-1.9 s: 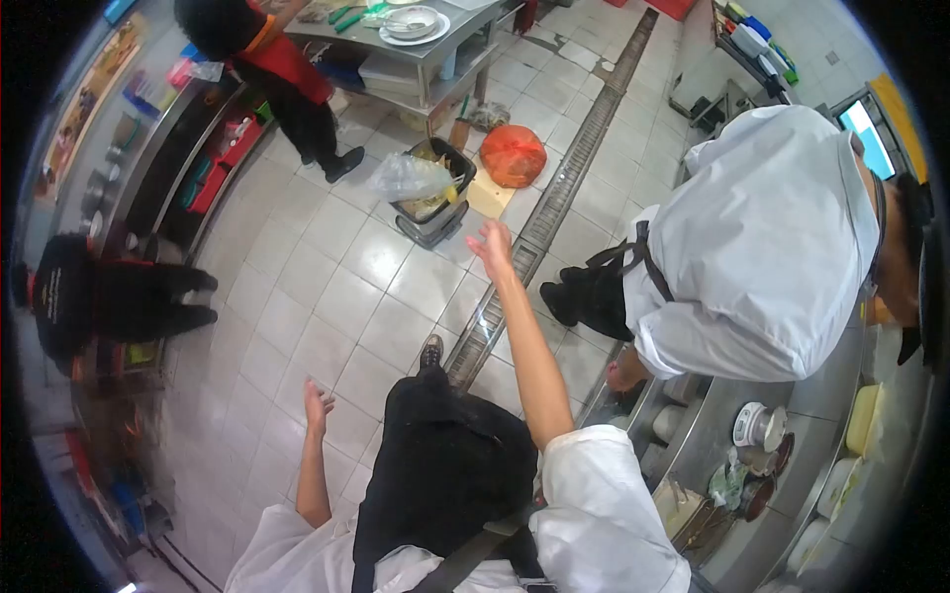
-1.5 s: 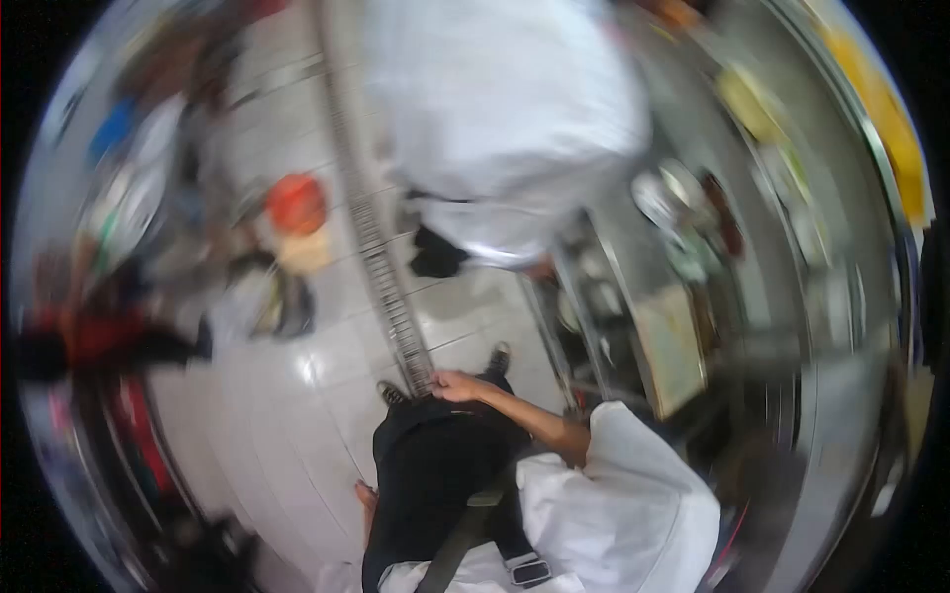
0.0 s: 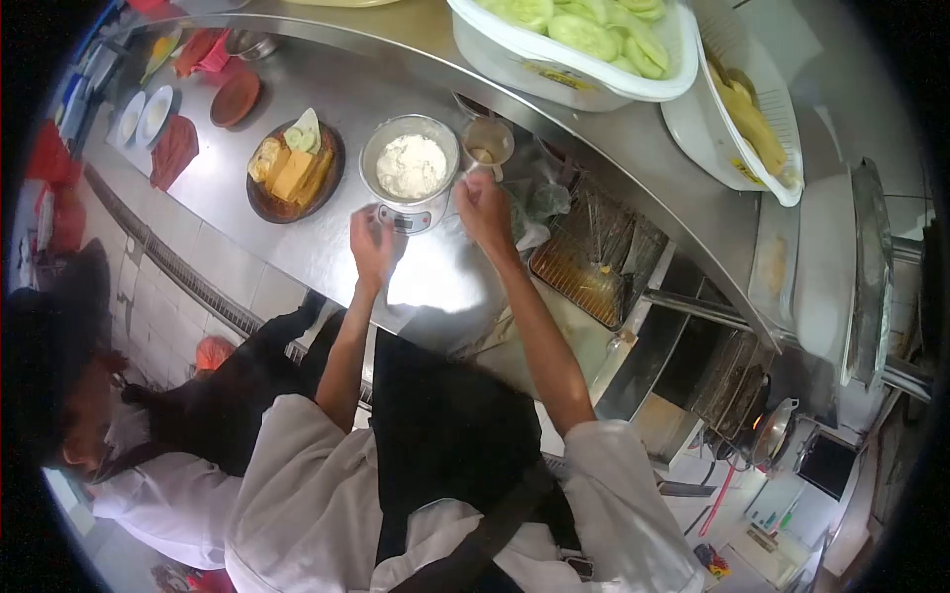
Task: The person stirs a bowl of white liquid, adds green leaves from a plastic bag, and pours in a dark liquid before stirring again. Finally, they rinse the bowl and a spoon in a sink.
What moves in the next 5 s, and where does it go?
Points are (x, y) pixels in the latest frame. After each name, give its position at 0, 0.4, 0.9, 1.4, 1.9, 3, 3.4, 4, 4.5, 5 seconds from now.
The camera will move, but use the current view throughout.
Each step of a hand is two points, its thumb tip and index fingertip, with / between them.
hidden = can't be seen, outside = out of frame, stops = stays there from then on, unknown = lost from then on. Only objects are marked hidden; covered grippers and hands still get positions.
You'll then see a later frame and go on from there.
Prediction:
steel mixing bowl: (410, 160) (413, 167) (443, 267) (568, 365) (590, 374) (591, 371) (595, 374) (594, 369) stops
metal spoon: (478, 163) (554, 267) (611, 357) (613, 412) (597, 395) (606, 379) (612, 382) (605, 391) (603, 377) (597, 372)
left hand: (389, 216)/(376, 202) (391, 190)/(389, 169) (415, 291)/(408, 254) (542, 375)/(548, 347) (569, 377)/(578, 348) (584, 354)/(582, 339) (579, 370)/(580, 353) (576, 360)/(583, 339) (581, 359)/(580, 345) (592, 336)/(583, 330)
right hand: (453, 193)/(460, 185) (546, 240)/(554, 239) (598, 372)/(605, 375) (614, 430)/(614, 425) (600, 400)/(598, 396) (602, 390)/(602, 386) (606, 391)/(605, 388) (606, 402)/(606, 395) (599, 387)/(598, 383) (598, 389)/(598, 382)

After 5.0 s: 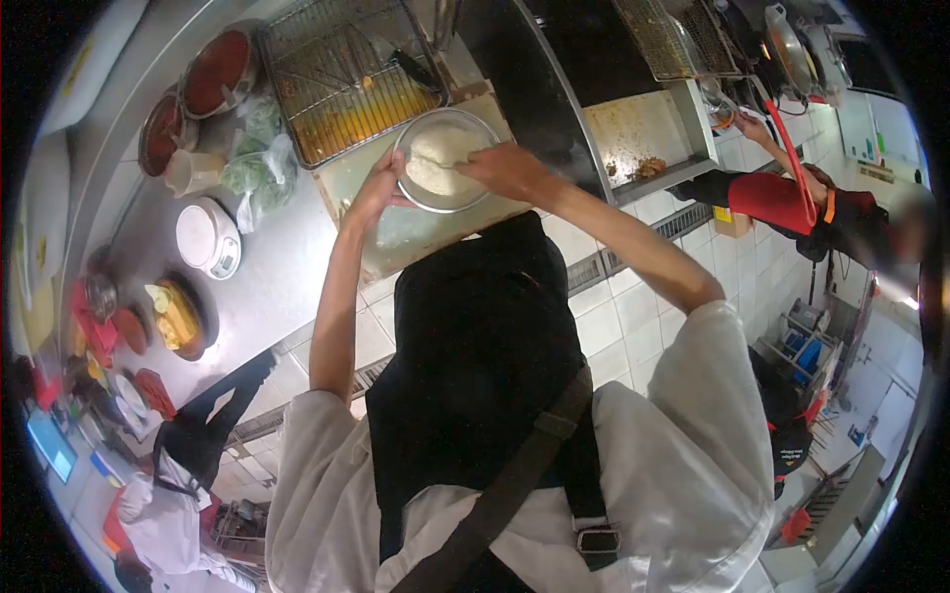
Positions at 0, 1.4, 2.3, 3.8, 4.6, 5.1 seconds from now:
metal spoon: (442, 163) (487, 165) (456, 183) (474, 172) (472, 176) (485, 172)
left hand: (397, 144)/(404, 144) (439, 197)/(412, 161) (424, 195)/(405, 158) unknown
right hand: (475, 173)/(469, 165) (510, 173)/(507, 167) (491, 178)/(486, 176) (483, 150)/(486, 147) (484, 157)/(482, 152) (489, 145)/(493, 144)

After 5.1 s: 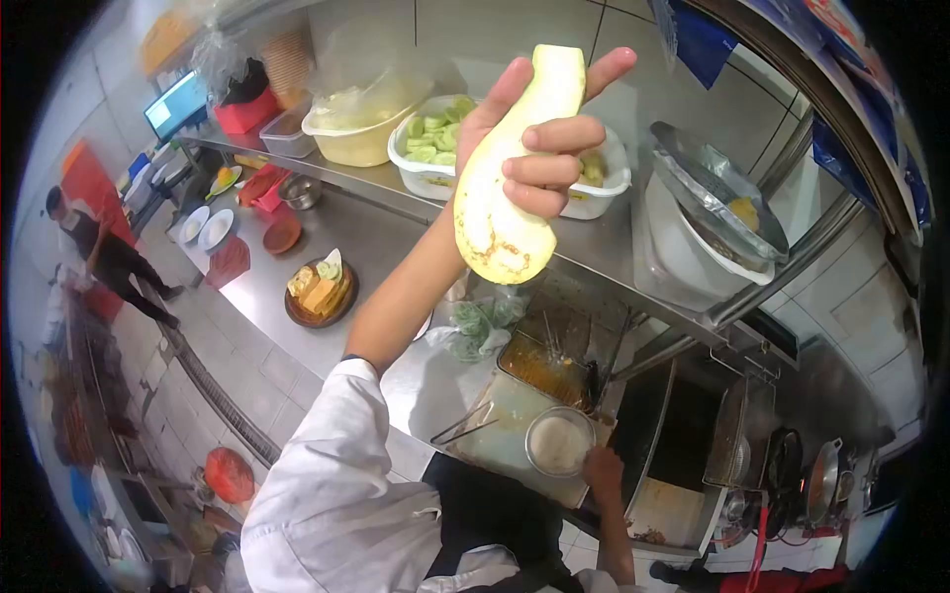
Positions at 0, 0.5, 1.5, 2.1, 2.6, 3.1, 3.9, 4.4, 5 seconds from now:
metal spoon: (576, 464) (573, 462) (571, 464) (565, 441) (557, 455) (573, 463) (563, 453) (582, 440) (583, 443)
pale eggplant slice: (517, 170) (590, 126) hidden hidden hidden hidden hidden hidden hidden
left hand: (527, 68)/(641, 66) (597, 149)/(603, 129) (535, 441)/(536, 415) (537, 440)/(545, 412) stops
right hand: (592, 453)/(594, 454) (585, 456)/(588, 456) (575, 469)/(578, 467) (571, 452)/(570, 450) (570, 461)/(570, 458) (581, 464)/(580, 461) (575, 465)/(575, 461) (581, 457)/(579, 457) (583, 463)/(583, 458)

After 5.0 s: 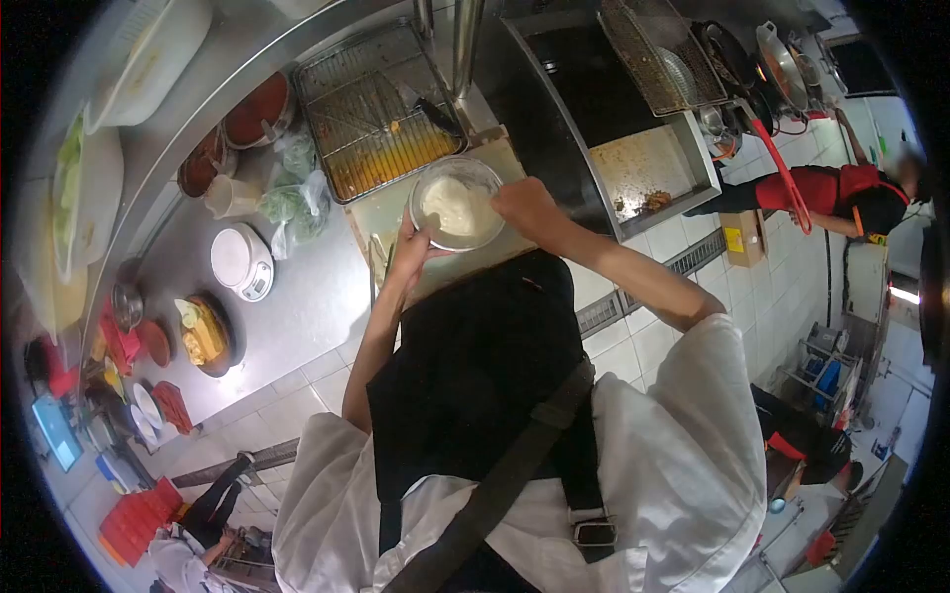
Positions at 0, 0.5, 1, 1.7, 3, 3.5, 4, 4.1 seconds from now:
steel mixing bowl: (457, 205) (459, 203) (453, 200) (472, 198) (702, 324) (757, 338) (796, 352) (799, 353)
metal spoon: (481, 188) (454, 206) (483, 197) (493, 189) (703, 352) (754, 350) (795, 359) (799, 362)
left hand: (432, 226)/(418, 191) (434, 231)/(419, 196) (432, 229)/(415, 190) (450, 225)/(435, 185) (690, 321)/(700, 297) (752, 331)/(758, 315) (796, 344)/(799, 335) (800, 345)/(802, 337)
right hand: (501, 207)/(498, 201) (480, 227)/(481, 223) (497, 213)/(499, 207) (514, 214)/(506, 200) (700, 367)/(701, 367) (752, 359)/(751, 357) (792, 368)/(791, 366) (797, 374)/(796, 373)

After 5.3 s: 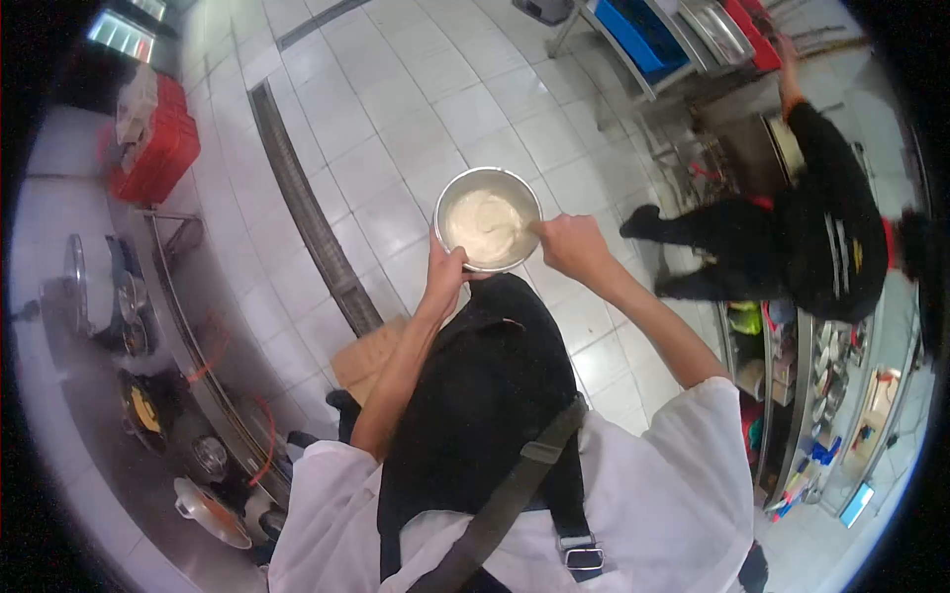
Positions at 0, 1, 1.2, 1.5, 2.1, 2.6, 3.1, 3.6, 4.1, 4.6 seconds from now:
steel mixing bowl: (487, 219) outside outside outside outside outside outside outside outside outside
metal spoon: (520, 230) outside outside outside outside outside outside outside outside outside
left hand: (469, 254)/(452, 211) outside outside outside outside outside outside outside outside outside
right hand: (545, 237)/(541, 229) outside outside outside outside outside outside outside outside outside

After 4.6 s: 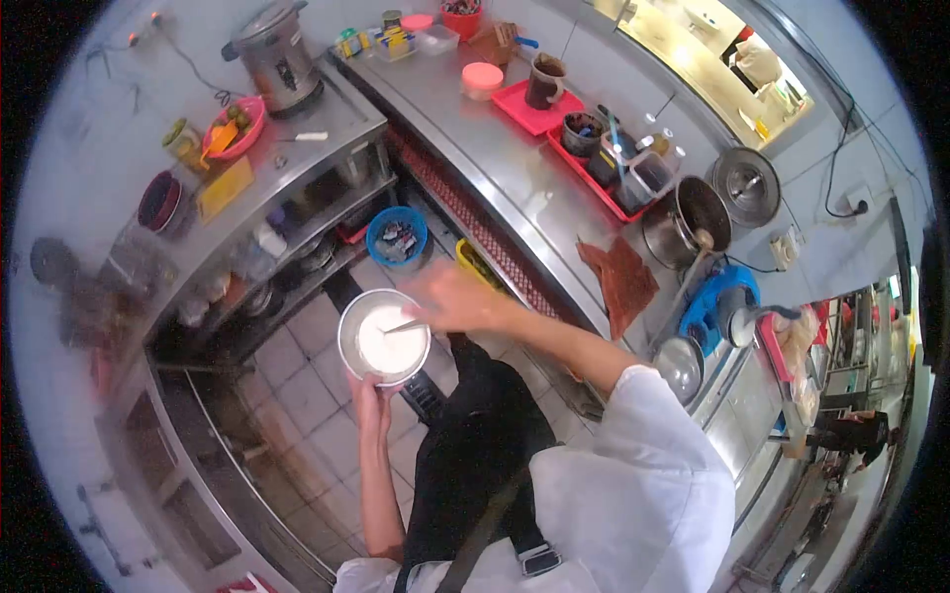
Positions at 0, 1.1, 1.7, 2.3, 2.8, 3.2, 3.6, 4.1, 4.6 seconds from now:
steel mixing bowl: (384, 337) (382, 109) (397, 115) (399, 111) (383, 114) (340, 155) (307, 259) (352, 496) outside
metal spoon: (402, 326) (396, 100) (406, 107) (408, 103) (402, 103) (359, 140) (315, 231) (359, 499) outside
plastic jug of dark liquid: (545, 83) (486, 76) (437, 100) (438, 93) (498, 79) (521, 81) (428, 69) hidden hidden
left hand: (379, 375)/(357, 345) (379, 127)/(356, 122) (396, 132)/(374, 125) (397, 128)/(375, 120) (382, 129)/(361, 125) (342, 176)/(317, 175) (324, 282)/(294, 293) (384, 501)/(372, 516) outside
right hand: (414, 305)/(413, 286) (491, 45)/(497, 57) (434, 83)/(450, 88) (442, 82)/(459, 88) (528, 74)/(522, 87) (542, 74)/(540, 78) (314, 202)/(294, 191) (349, 481)/(350, 487) outside

